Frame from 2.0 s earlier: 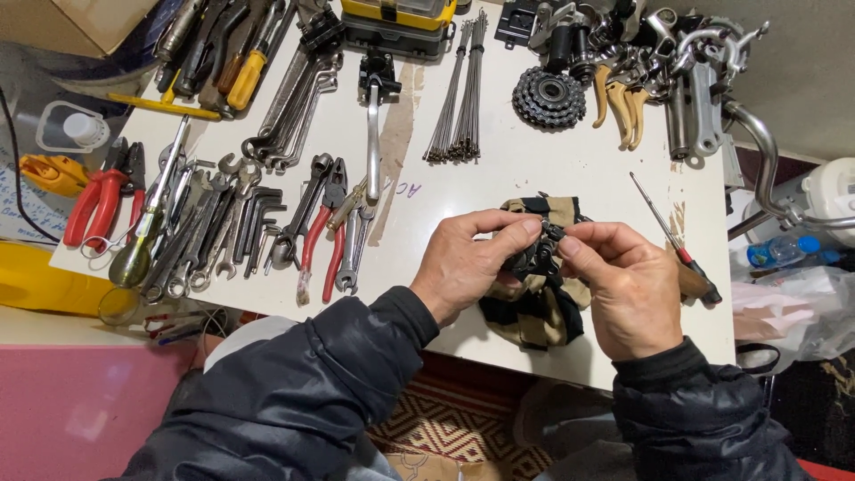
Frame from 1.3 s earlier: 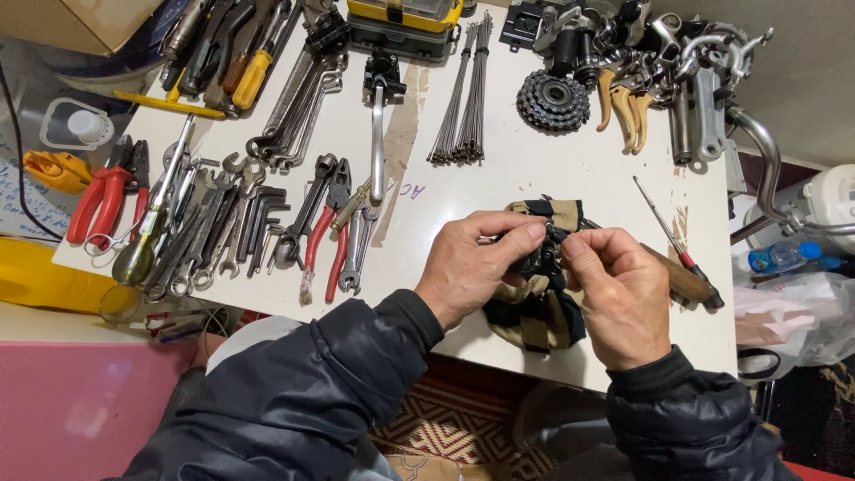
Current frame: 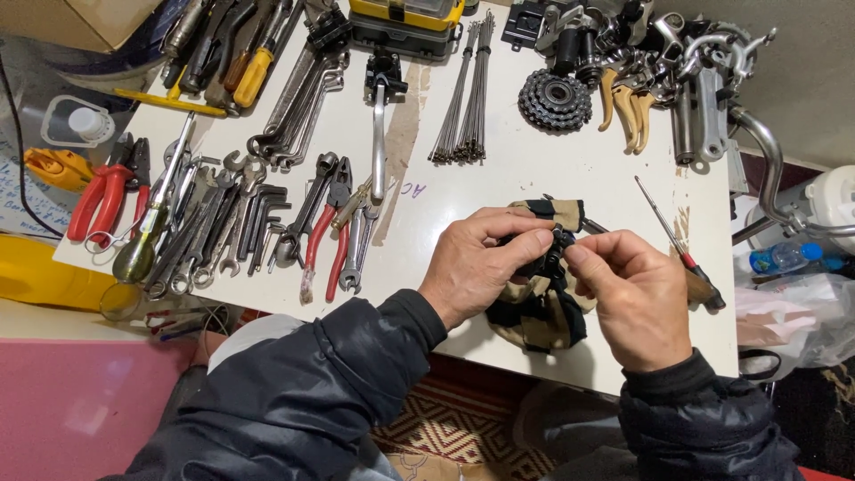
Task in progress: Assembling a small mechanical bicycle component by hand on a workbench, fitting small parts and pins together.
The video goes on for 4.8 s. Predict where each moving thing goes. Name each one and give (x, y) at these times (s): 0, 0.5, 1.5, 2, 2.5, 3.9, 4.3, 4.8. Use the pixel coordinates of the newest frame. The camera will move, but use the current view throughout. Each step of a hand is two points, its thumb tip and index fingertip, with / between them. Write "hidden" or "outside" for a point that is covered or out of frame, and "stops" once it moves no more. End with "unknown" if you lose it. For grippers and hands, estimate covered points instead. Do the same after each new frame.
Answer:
left hand: (547, 230)/(544, 217) (545, 231)/(544, 216) (556, 235)/(555, 217) (556, 234)/(553, 214) (553, 236)/(550, 216) (552, 245)/(559, 239) (547, 241)/(546, 229) (548, 244)/(554, 230)
right hand: (568, 252)/(571, 255) (578, 243)/(575, 249) (587, 239)/(569, 269) (578, 248)/(583, 247) (582, 248)/(574, 253) (578, 264)/(579, 267) stops

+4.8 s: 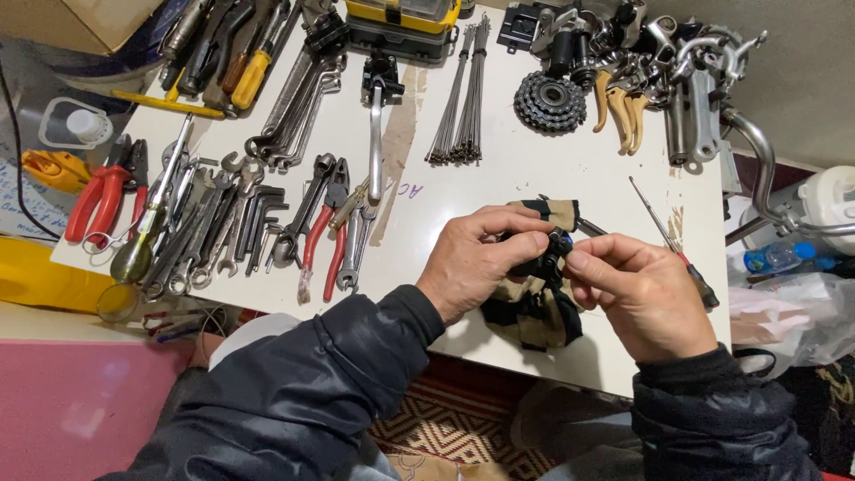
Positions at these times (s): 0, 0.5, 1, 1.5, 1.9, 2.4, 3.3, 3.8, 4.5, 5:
right hand: (570, 259)/(571, 258) (572, 259)/(578, 263) (567, 261)/(565, 265) (571, 255)/(573, 256) (574, 257)/(570, 262) (581, 245)/(562, 271) (578, 249)/(568, 261) (582, 249)/(564, 276) (581, 251)/(575, 258) (584, 243)/(577, 252)

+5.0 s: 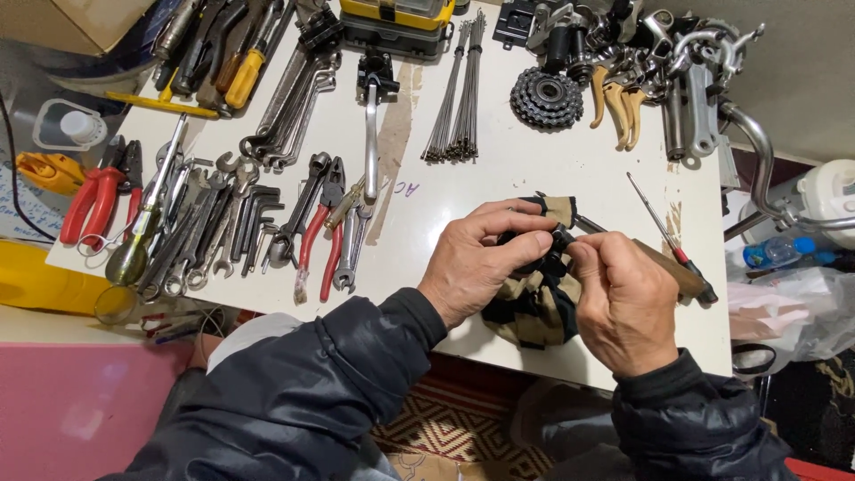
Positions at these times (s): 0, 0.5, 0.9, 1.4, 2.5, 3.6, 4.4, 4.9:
black bicycle derailleur body: (550, 250) (552, 250) (555, 252) (556, 250) (560, 243) (555, 262) stops
left hand: (548, 234)/(547, 215) (550, 231)/(549, 213) (553, 237)/(549, 219) (553, 232)/(549, 215) (558, 248)/(565, 220) (558, 230)/(572, 243) (559, 239)/(570, 239) (559, 232)/(570, 232)
right hand: (580, 240)/(573, 249) (581, 241)/(576, 251) (574, 242)/(576, 234) (574, 248)/(581, 226) (592, 237)/(589, 247) (596, 244)/(601, 248) (595, 253)/(596, 256) (593, 246)/(595, 245)

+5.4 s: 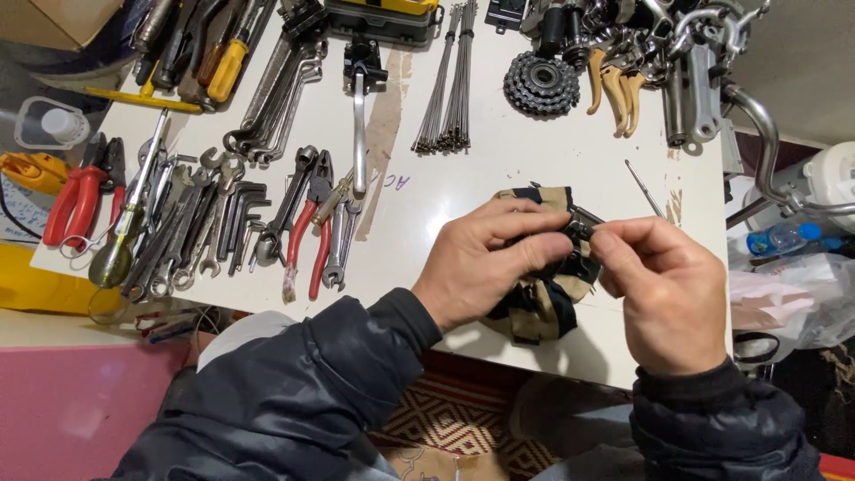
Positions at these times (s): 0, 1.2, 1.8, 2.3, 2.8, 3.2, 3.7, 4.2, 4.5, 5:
black bicycle derailleur body: (564, 244) (564, 250) (551, 253) (547, 247) (553, 251) (547, 250) (546, 247) (558, 251) (551, 244) (555, 260)
left hand: (563, 247)/(566, 218) (572, 260)/(573, 225) (561, 260)/(566, 237) (555, 252)/(568, 231) (565, 258)/(571, 236) (558, 254)/(568, 232) (561, 249)/(563, 231) (572, 249)/(565, 213) (581, 269)/(569, 206) (596, 295)/(570, 216)
right hand: (598, 234)/(597, 239) (600, 250)/(596, 238) (583, 258)/(585, 249) (569, 264)/(575, 238) (589, 253)/(582, 249) (583, 249)/(580, 237) (584, 248)/(589, 243) (594, 242)/(586, 244) (591, 257)/(599, 237) (595, 261)/(593, 245)

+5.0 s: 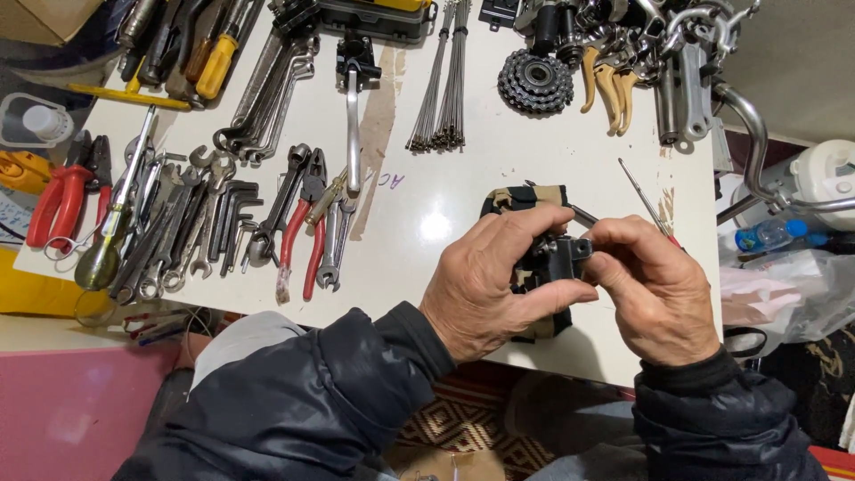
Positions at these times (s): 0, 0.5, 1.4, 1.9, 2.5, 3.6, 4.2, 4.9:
black bicycle derailleur body: (550, 259) (553, 265) (507, 214) (504, 208) (497, 225) (501, 206) stops
left hand: (591, 294)/(566, 216) (587, 294)/(565, 223) (515, 214)/(510, 184) (504, 186)/(498, 174) (503, 196)/(503, 203) (484, 175)/(502, 190) (479, 180)/(491, 202) (490, 151)/(519, 206)
right hand: (590, 259)/(587, 244) (590, 264)/(584, 247) (532, 213)/(528, 194) (529, 195)/(524, 191) (523, 210)/(528, 211) (542, 189)/(538, 183) (528, 201)/(521, 176) (528, 199)/(528, 174)

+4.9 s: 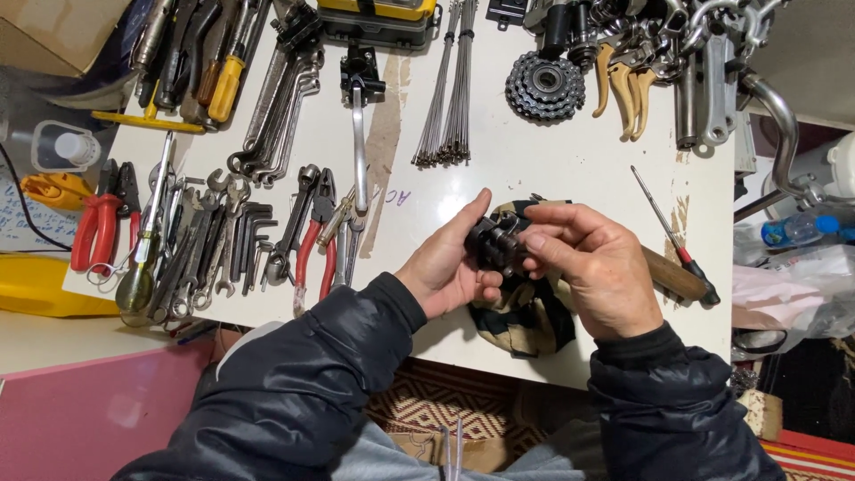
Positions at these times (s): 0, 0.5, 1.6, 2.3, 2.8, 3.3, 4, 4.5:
black bicycle derailleur body: (496, 244) (491, 238) (491, 239) (491, 245) (499, 246) (503, 229) (508, 220) (508, 220)
left hand: (490, 190)/(521, 239) (485, 194)/(518, 231) (485, 200)/(525, 209) (484, 207)/(522, 208) (499, 214)/(522, 208) (501, 208)/(509, 191) (506, 217)/(512, 198) (506, 216)/(510, 196)
right hand: (528, 239)/(529, 211) (524, 244)/(527, 220) (531, 242)/(534, 225) (528, 241)/(532, 223) (531, 234)/(536, 213) (512, 235)/(523, 215) (529, 229)/(536, 230) (531, 223)/(531, 227)

